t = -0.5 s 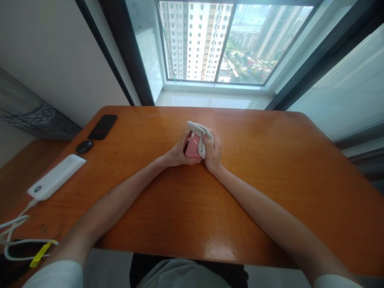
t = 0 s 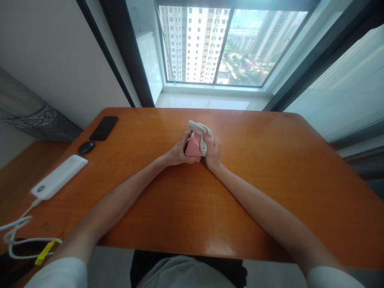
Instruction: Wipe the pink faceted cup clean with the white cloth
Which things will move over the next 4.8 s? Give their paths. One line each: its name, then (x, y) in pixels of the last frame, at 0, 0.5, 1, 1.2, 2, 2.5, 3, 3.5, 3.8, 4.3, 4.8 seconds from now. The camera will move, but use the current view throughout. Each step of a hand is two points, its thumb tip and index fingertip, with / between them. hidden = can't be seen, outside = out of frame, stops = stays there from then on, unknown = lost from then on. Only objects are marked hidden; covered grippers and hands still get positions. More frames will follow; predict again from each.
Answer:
white cloth: (202, 134) (192, 140) (186, 143) (201, 135) (200, 136) (197, 139) (183, 147) (186, 143) (185, 144) (198, 138) (193, 141)
left hand: (200, 161)/(197, 132) (198, 162)/(199, 140) (198, 161)/(199, 144) (199, 162)/(198, 135) (198, 162)/(197, 133) (197, 164)/(198, 136) (198, 159)/(198, 139) (199, 159)/(200, 136) (199, 161)/(200, 139) (199, 165)/(198, 137) (197, 162)/(199, 145)
right hand: (205, 137)/(197, 127) (196, 147)/(188, 138) (191, 153)/(184, 144) (204, 140)/(196, 128) (202, 143)/(195, 131) (199, 146)/(192, 134) (189, 162)/(179, 152) (193, 156)/(183, 145) (190, 159)/(182, 150) (204, 142)/(196, 132) (198, 150)/(189, 140)

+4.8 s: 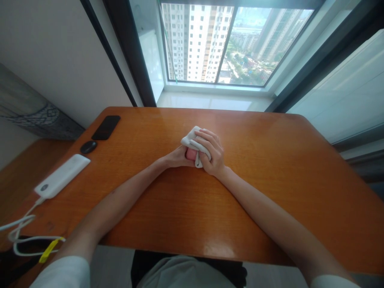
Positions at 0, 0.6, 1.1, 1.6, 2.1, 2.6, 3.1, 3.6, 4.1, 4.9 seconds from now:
pink faceted cup: (191, 153) (197, 148) (194, 150) (192, 153) (191, 155) (193, 151) (194, 149) (196, 148) (198, 147) (191, 156)
white cloth: (196, 142) (207, 135) (202, 139) (189, 145) (192, 142) (198, 140) (200, 139) (205, 137) (208, 134) (192, 144)
left hand: (199, 163)/(201, 146) (202, 166)/(201, 133) (202, 166)/(201, 137) (205, 152)/(205, 140) (200, 163)/(202, 149) (202, 163)/(200, 141) (203, 164)/(200, 136) (203, 164)/(201, 133) (204, 165)/(202, 132) (204, 159)/(204, 143)
right hand: (200, 152)/(192, 142) (212, 133)/(203, 133) (207, 144)/(199, 133) (192, 161)/(183, 150) (196, 155)/(187, 145) (203, 146)/(194, 137) (205, 142)/(197, 134) (209, 137)/(203, 129) (212, 132)/(208, 140) (197, 158)/(189, 147)

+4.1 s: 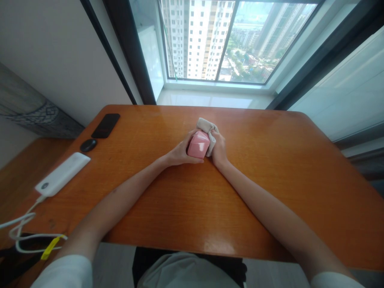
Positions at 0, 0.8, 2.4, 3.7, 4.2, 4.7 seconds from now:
pink faceted cup: (199, 145) (191, 154) (191, 149) (200, 148) (202, 147) (199, 150)
white cloth: (208, 132) (193, 142) (191, 139) (206, 133) (211, 133) (207, 136)
left hand: (204, 163)/(202, 130) (205, 156)/(204, 141) (203, 160)/(200, 146) (203, 166)/(202, 135) (204, 165)/(203, 135) (203, 164)/(205, 136)
right hand: (213, 130)/(208, 138) (198, 155)/(190, 145) (192, 143)/(184, 136) (206, 127)/(206, 136) (214, 127)/(211, 135) (210, 136)/(203, 130)

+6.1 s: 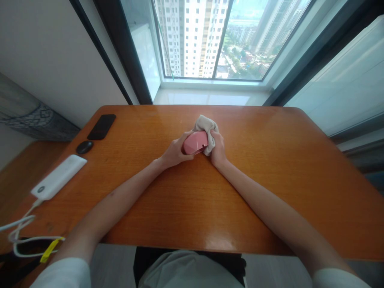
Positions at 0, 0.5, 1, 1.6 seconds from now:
white cloth: (208, 130) (207, 131) (189, 138) (198, 135)
left hand: (196, 154)/(195, 133) (195, 155)/(195, 134) (195, 155)/(191, 150) (196, 155)/(194, 135)
right hand: (211, 129)/(208, 137) (212, 130)/(204, 132) (188, 153)/(182, 139) (202, 139)/(195, 127)

